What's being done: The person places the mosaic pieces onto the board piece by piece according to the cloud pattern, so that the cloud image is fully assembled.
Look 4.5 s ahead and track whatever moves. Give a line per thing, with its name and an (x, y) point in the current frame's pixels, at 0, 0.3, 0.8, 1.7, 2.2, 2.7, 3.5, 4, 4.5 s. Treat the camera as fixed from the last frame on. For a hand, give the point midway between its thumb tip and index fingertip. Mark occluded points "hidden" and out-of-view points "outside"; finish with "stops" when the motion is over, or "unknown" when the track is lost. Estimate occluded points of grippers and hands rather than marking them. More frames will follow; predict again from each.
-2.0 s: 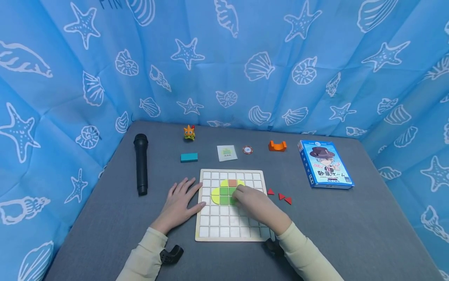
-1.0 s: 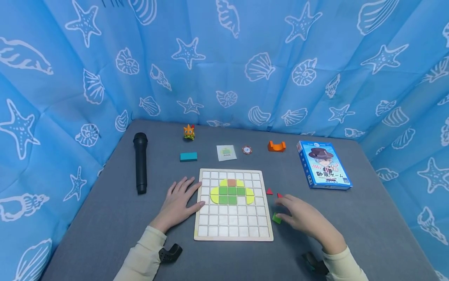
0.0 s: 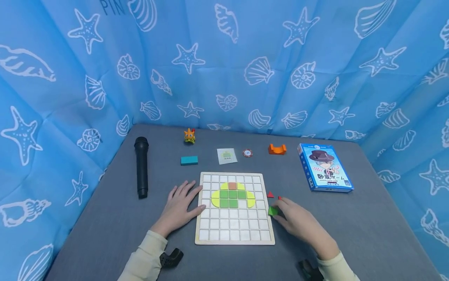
green square tile: (272, 211) (254, 209) (243, 205) stops
red triangle tile: (270, 195) (270, 195) (270, 195) (270, 195) (270, 194) (269, 193) (270, 197) (251, 207) (242, 213)
right hand: (276, 214) (260, 214) (247, 210) (251, 201) (276, 194) (273, 194) (274, 200) (257, 208) (246, 215)

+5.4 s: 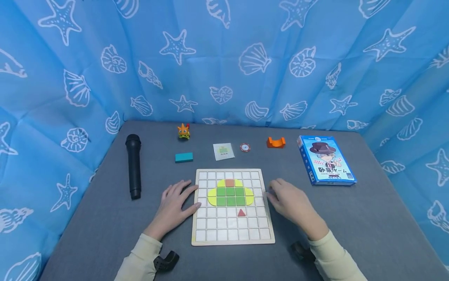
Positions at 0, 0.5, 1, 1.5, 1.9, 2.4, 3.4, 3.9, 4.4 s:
red triangle tile: (280, 196) (280, 196) (274, 192) (239, 205) (231, 211) stops
red triangle tile: (289, 199) (289, 199) (289, 199) (289, 199) (289, 199) (289, 199) (288, 201) (287, 200) (275, 194)
right hand: (270, 196) (283, 199) (276, 196) (244, 209) (235, 215) (234, 216) (291, 203) (292, 201) (277, 198)

